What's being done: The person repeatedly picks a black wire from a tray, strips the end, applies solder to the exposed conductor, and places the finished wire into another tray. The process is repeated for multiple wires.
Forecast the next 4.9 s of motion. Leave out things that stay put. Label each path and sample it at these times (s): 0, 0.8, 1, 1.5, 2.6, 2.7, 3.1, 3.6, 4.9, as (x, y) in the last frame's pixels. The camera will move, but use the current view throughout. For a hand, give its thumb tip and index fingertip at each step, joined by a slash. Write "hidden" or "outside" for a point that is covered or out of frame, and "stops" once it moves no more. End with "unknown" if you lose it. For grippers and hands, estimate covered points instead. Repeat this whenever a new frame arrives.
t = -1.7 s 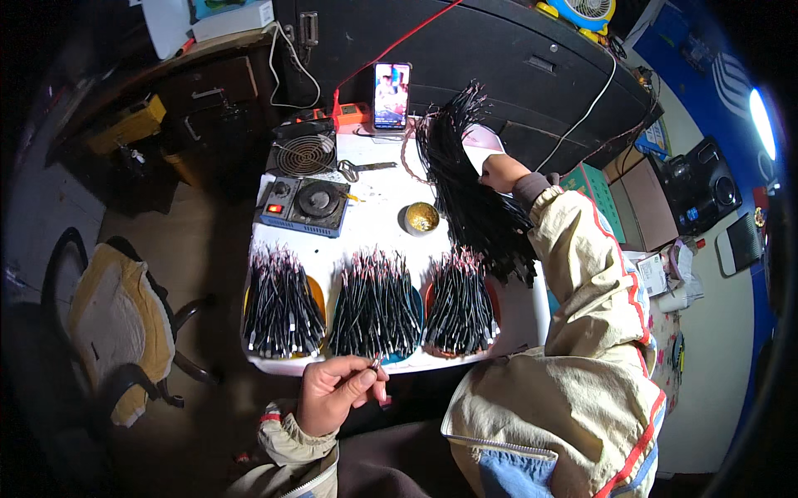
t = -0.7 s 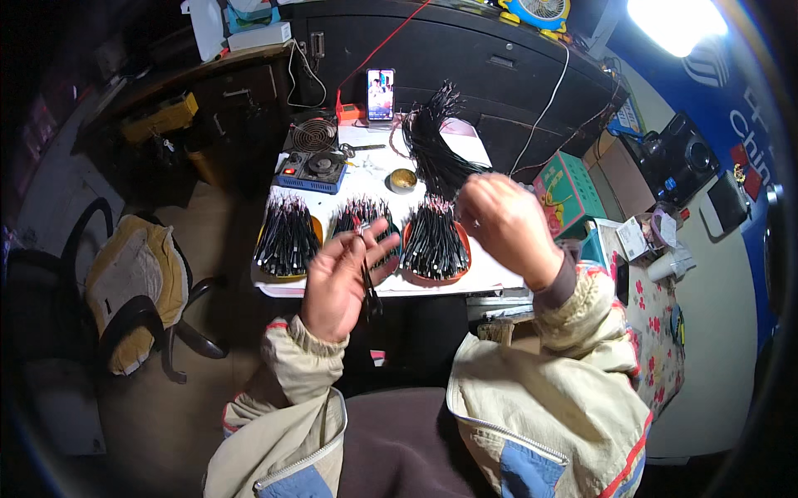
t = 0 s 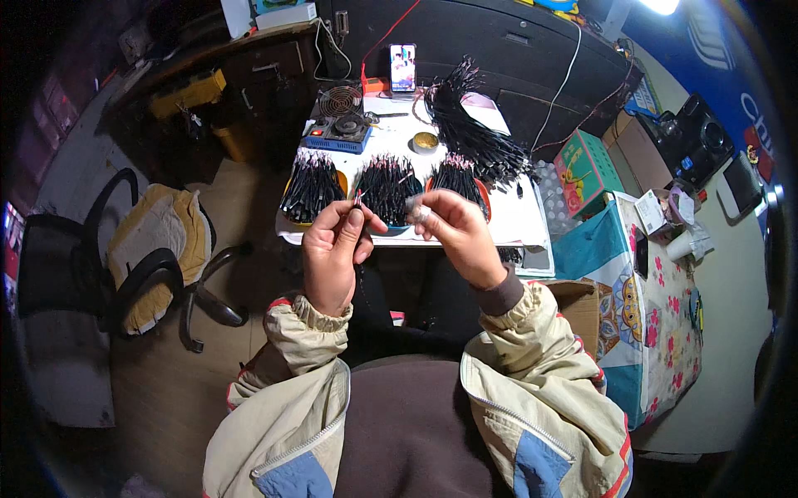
bunch of short black wires: (360, 224) (408, 222) (415, 225) (416, 223) (418, 242) (419, 243) (418, 247) (416, 252) (423, 253)
long black USB cable: (415, 224) (413, 219) (417, 227) hidden hidden hidden hidden hidden (420, 256)
left hand: (357, 211)/(370, 214) (408, 219)/(421, 222) (406, 222)/(418, 226) (412, 224)/(424, 224) (416, 246)/(425, 250) (416, 246)/(426, 253) (414, 250)/(426, 255) (414, 255)/(424, 263) (423, 255)/(431, 263)
right hand: (417, 211)/(410, 203) (431, 217)/(426, 204) (440, 216)/(437, 205) (429, 219)/(426, 212) (428, 225)/(416, 227) (426, 227)/(414, 226) (424, 230)/(416, 224) (419, 240)/(416, 233) (630, 417)/(614, 438)

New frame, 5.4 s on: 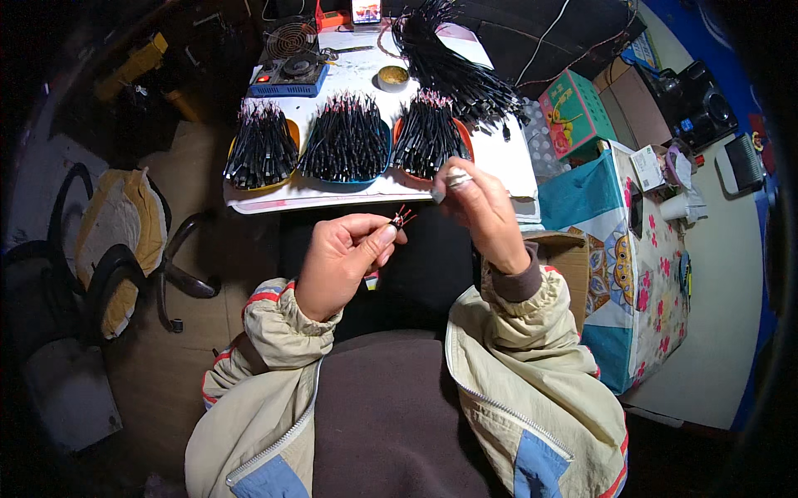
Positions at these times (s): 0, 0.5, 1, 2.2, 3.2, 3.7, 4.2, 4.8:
bunch of short black wires: (394, 225) (393, 233) (406, 256) (410, 254) (405, 261) (401, 266) (404, 277) (398, 274)
left hand: (392, 231)/(403, 241) (390, 235)/(398, 248) (401, 259)/(409, 265) (402, 264)/(404, 252) (400, 268)/(403, 262) (398, 275)/(399, 267) (399, 287)/(403, 278) (394, 280)/(400, 285)
right hand: (447, 172)/(436, 189) (455, 174)/(452, 182) (433, 260)/(423, 240) (427, 256)/(421, 260) (429, 266)/(425, 250) (427, 271)/(425, 253) (425, 282)/(425, 272) (416, 275)/(411, 258)

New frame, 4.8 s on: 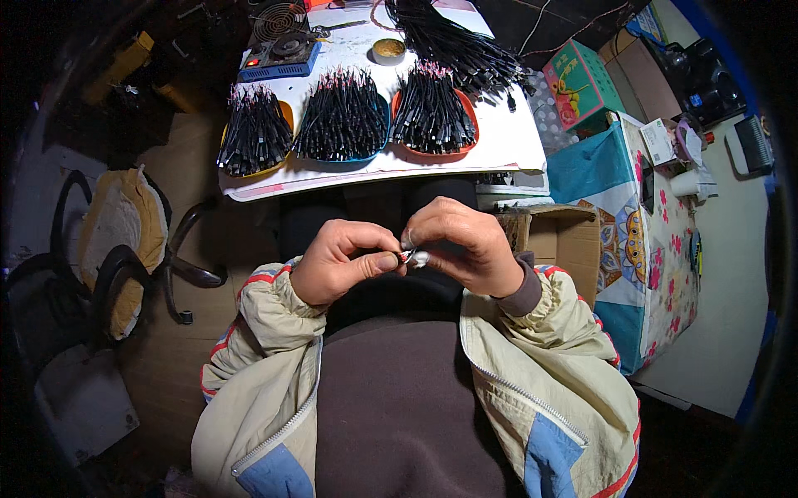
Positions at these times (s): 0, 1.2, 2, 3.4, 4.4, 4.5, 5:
bunch of short black wires: (401, 256) (411, 242) (409, 244) (402, 233) hidden hidden hidden
left hand: (397, 264)/(404, 268) (405, 248)/(404, 235) (403, 249)/(406, 243) (394, 240)/(395, 228) (378, 54)/(378, 54) stops
right hand: (420, 257)/(414, 240) (421, 240)/(414, 244) (428, 244)/(419, 240) (432, 220)/(423, 218) (431, 218)/(428, 217) stops

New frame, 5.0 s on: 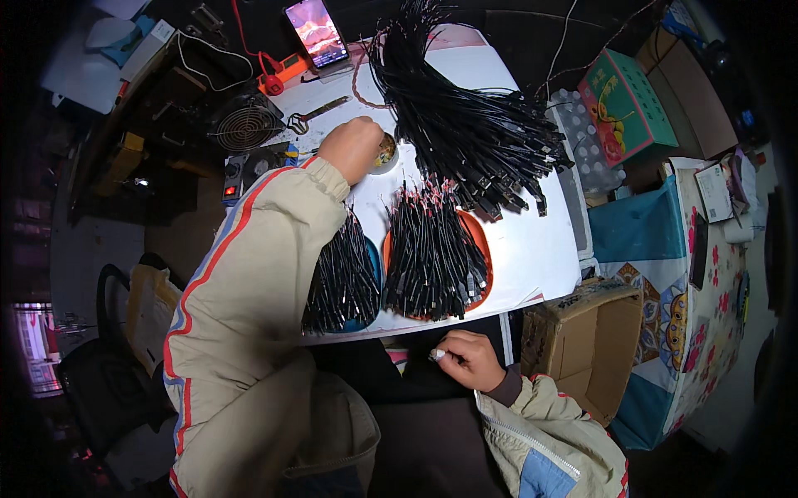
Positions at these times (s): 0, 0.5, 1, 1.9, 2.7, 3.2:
bunch of short black wires: hidden hidden (274, 329) (275, 332) outside (609, 410)
long black USB cable: hidden hidden (280, 341) (283, 343) (387, 474) (619, 404)
left hand: (369, 148)/(369, 146) (284, 169)/(280, 162) (245, 168)/(245, 167) (242, 170)/(242, 166) outside/(386, 497) (409, 361)/(414, 354)
right hand: (439, 355)/(439, 353) (437, 353)/(441, 350) (438, 352)/(441, 350) (438, 352)/(440, 350) (377, 459)/(358, 436) (636, 383)/(632, 384)

